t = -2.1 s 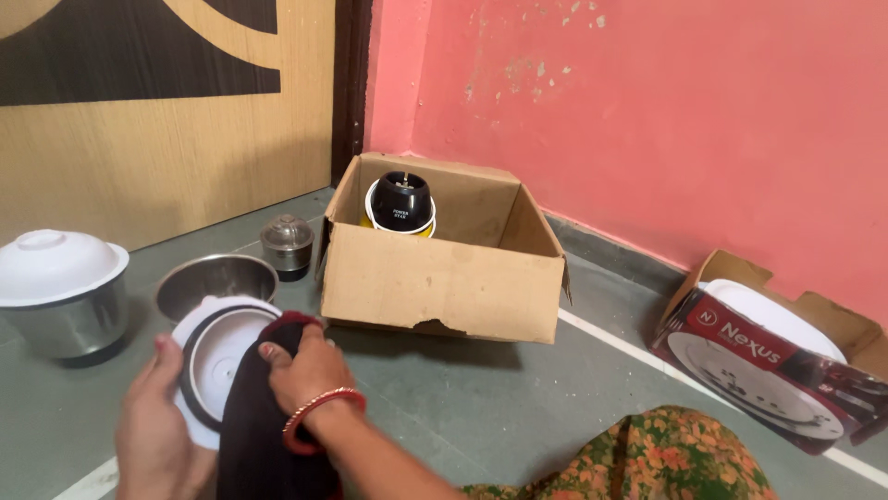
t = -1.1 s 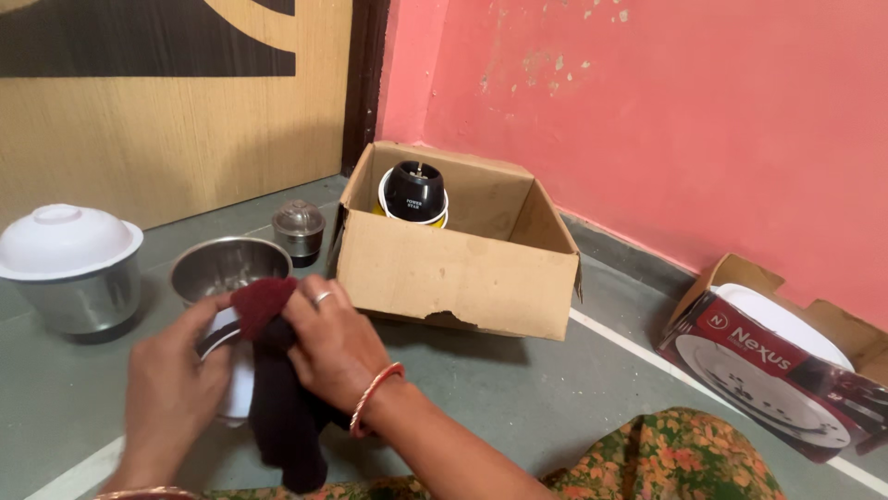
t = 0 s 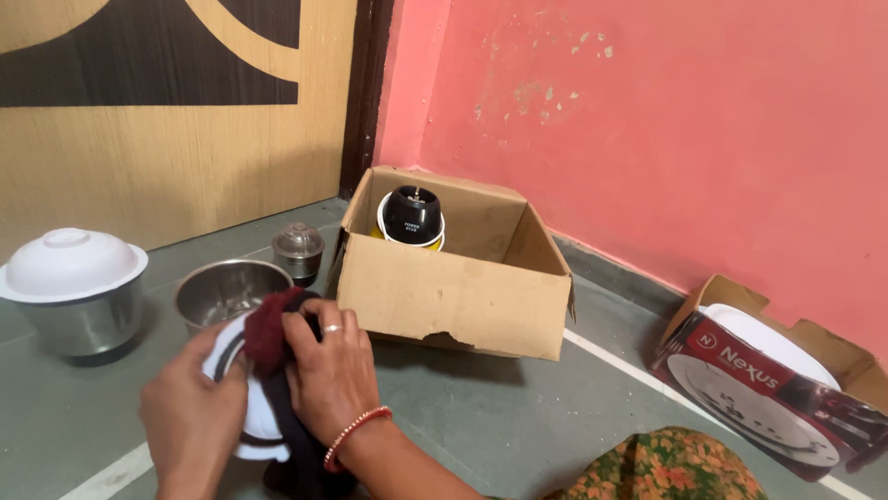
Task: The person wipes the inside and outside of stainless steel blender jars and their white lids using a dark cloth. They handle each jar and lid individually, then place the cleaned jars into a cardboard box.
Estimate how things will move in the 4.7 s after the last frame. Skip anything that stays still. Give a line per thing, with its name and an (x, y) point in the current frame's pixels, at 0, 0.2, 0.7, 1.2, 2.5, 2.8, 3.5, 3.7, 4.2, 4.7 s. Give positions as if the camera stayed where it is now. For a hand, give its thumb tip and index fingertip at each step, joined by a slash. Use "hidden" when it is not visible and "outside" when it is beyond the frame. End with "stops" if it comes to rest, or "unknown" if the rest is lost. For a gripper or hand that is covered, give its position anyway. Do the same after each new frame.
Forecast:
white domed jar lid: (250, 389) (226, 366) (208, 350) (215, 342) (286, 211) (243, 232) (222, 246) (222, 270) (225, 297) (217, 302)
dark cloth with maroon edge: (283, 368) (265, 359) (264, 390) (293, 413) (405, 395) stops
left hand: (238, 359)/(225, 328) (208, 356)/(189, 329) (200, 346)/(181, 317) (191, 341)/(177, 315) (196, 202)/(224, 220) (190, 227)/(212, 248) (191, 266)/(206, 262) (147, 276)/(157, 286) (186, 313)/(174, 309) (191, 329)/(173, 315)
right hand: (293, 362)/(282, 320) (280, 370)/(266, 337) (252, 335)/(242, 287) (273, 399)/(237, 355) (272, 183)/(290, 190) (241, 224)/(268, 202) (225, 295)/(211, 206) (266, 318)/(174, 236) (288, 336)/(166, 276) (256, 346)/(191, 255)

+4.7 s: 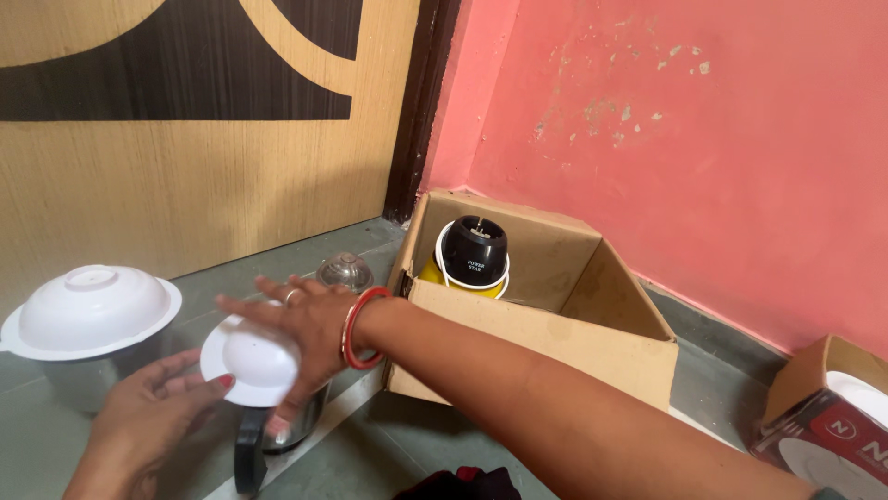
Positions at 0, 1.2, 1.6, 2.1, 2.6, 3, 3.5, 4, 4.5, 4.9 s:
white domed jar lid: (253, 358) (271, 350) (267, 355) (266, 351) (271, 356) (267, 353) (269, 351) (255, 349) (265, 360) (314, 370)
left hand: (221, 387)/(201, 363) (210, 349)/(200, 358) (154, 362)/(137, 361) (199, 373)/(241, 305) (212, 369)/(233, 323) (192, 373)/(166, 357) (258, 376)/(257, 313) (250, 387)/(231, 330) (224, 389)/(184, 333) (323, 396)/(312, 379)
right hand: (298, 430)/(226, 305) (279, 399)/(255, 310) (277, 399)/(253, 311) (275, 400)/(257, 306) (277, 403)/(257, 311) (272, 401)/(258, 309) (278, 398)/(260, 306) (276, 391)/(252, 305) (259, 406)/(262, 301) (369, 393)/(353, 384)

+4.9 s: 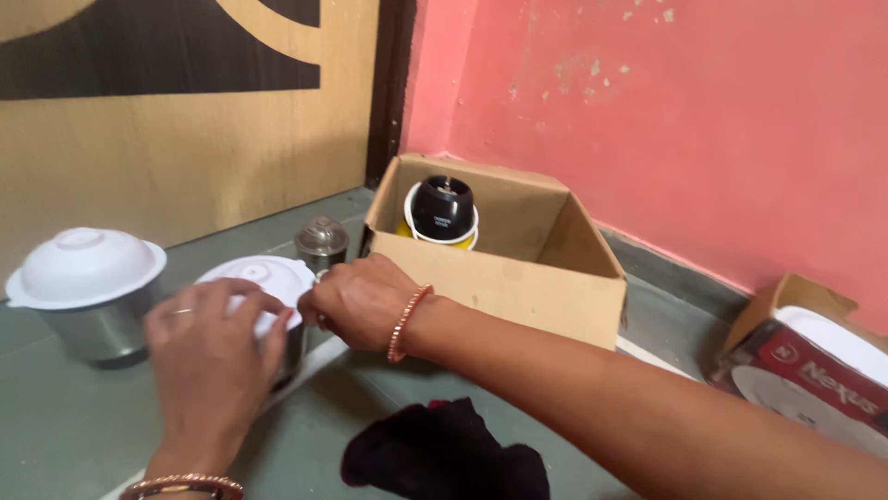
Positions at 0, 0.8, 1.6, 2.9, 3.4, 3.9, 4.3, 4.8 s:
white domed jar lid: (258, 286) (326, 285) stops
dark cloth with maroon edge: (444, 456) (454, 462) (485, 374) (503, 405) (476, 402) (524, 385) (490, 354) (498, 384)
left hand: (282, 322)/(271, 308) (392, 441)/(394, 427) (368, 307)/(371, 306) (464, 318)/(473, 351) (450, 294)/(453, 323) (487, 310)/(492, 292) (393, 307)/(372, 316) (415, 333)/(367, 296)
right hand: (327, 322)/(314, 317) (436, 444)/(430, 426) (478, 329)/(476, 318) (515, 282)/(512, 279) (477, 354)/(458, 357) (524, 295)/(467, 317) (529, 300)/(521, 280) (529, 318)/(546, 306)

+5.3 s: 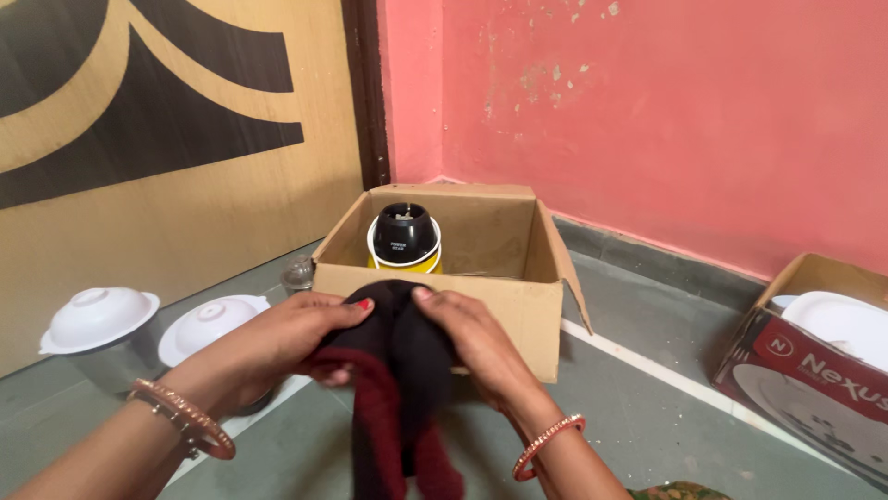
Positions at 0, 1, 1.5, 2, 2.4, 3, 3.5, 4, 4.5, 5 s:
white domed jar lid: (212, 326) (212, 326) (212, 326) (223, 312) (231, 302) (231, 342) (198, 327) (202, 327) (265, 310) (181, 328)
dark cloth with maroon edge: (391, 372) (353, 368) (264, 292) (180, 329) (182, 332) (256, 275) (232, 300) (206, 360) (219, 358) (192, 336)
steel blender jar with black handle: (247, 400) (247, 400) (247, 400) (240, 398) (221, 404) (273, 400) (249, 388) (233, 400) (254, 397) (241, 397)
left hand: (369, 307)/(365, 344) (347, 324)/(365, 323) (185, 318)/(180, 305) (180, 339)/(199, 326) (189, 341)/(194, 329) (200, 341)/(210, 334) (188, 329)/(193, 326) (189, 332)/(194, 330) (203, 338)/(214, 334) (191, 337)/(205, 335)
right hand: (421, 299)/(416, 323) (357, 376)/(381, 301) (266, 278)/(270, 245) (158, 322)/(190, 293) (179, 370)/(165, 331) (255, 289)/(247, 266) (225, 291)/(233, 282) (225, 386)/(206, 372) (164, 332)/(201, 306) (211, 377)/(176, 355)

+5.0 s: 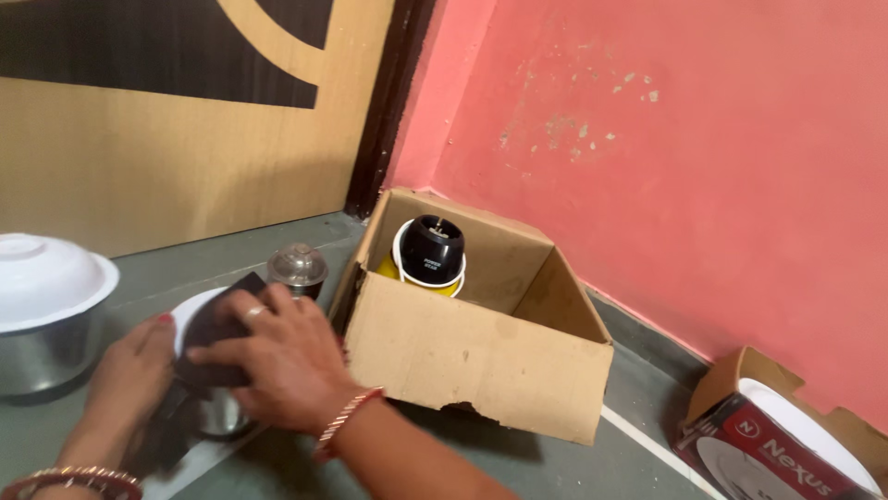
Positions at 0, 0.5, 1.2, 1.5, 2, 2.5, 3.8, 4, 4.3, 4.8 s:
white domed jar lid: (197, 319) (240, 334) (218, 339) (222, 338) (292, 324) (242, 326) (228, 322) (225, 330) (230, 322) (241, 324)
dark cloth with maroon edge: (222, 336) (303, 283) (262, 357) (271, 406) (265, 329) (265, 368) (252, 359) (257, 373) (246, 351) (265, 355)
steel blender jar with black handle: (215, 410) (232, 399) (228, 408) (208, 422) (218, 416) (227, 410) (235, 415) (229, 415) (219, 414) (251, 407)
left hand: (164, 322)/(171, 319) (172, 318)/(175, 315) (174, 325)/(178, 319) (163, 324)/(176, 320) (184, 318)/(196, 319) (188, 319)/(198, 311) (188, 324)/(189, 315) (179, 324)/(180, 316) (191, 324)/(207, 318) (196, 319)/(214, 311)
right hand: (241, 394)/(198, 359) (306, 290)/(284, 267) (251, 305)/(284, 301) (246, 378)/(290, 345) (177, 361)/(205, 325) (300, 413)/(249, 376) (258, 315)/(282, 287) (255, 363)/(265, 313) (258, 370)/(239, 333) (291, 399)/(239, 378)

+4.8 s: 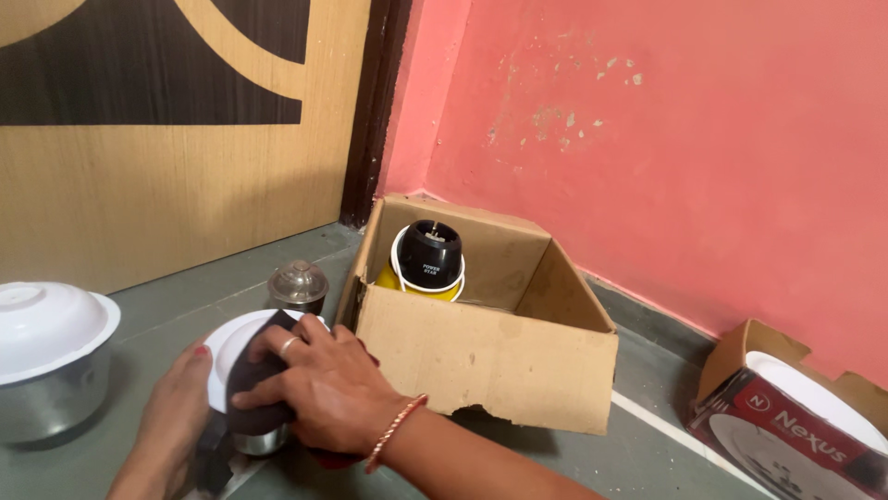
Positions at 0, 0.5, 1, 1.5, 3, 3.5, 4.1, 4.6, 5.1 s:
white domed jar lid: (241, 350) (249, 360) (247, 357) (215, 364) (97, 355) (120, 348) (104, 345) (152, 358) (122, 367)
dark cloth with maroon edge: (266, 381) (320, 403) (299, 414) (313, 416) (268, 392) (274, 385) (365, 414) (276, 336) (311, 388)
steel blender jar with black handle: (255, 436) (250, 436) (232, 451) (237, 438) (188, 355) (194, 369) (216, 374) (230, 360) (222, 369)
left hand: (196, 349)/(214, 339) (193, 354)/(186, 333) (289, 371)/(202, 326) (253, 424)/(134, 312) (153, 385)/(129, 318) (168, 388)/(163, 304) (108, 410)/(153, 363) (179, 378)/(178, 357) (173, 373)/(114, 361)
right hand: (297, 423)/(242, 407) (313, 355)/(302, 316) (311, 363)/(316, 325) (297, 383)/(275, 335) (145, 394)/(148, 282) (163, 393)/(167, 260) (333, 331)/(316, 348) (263, 369)/(248, 312) (313, 440)/(282, 414)

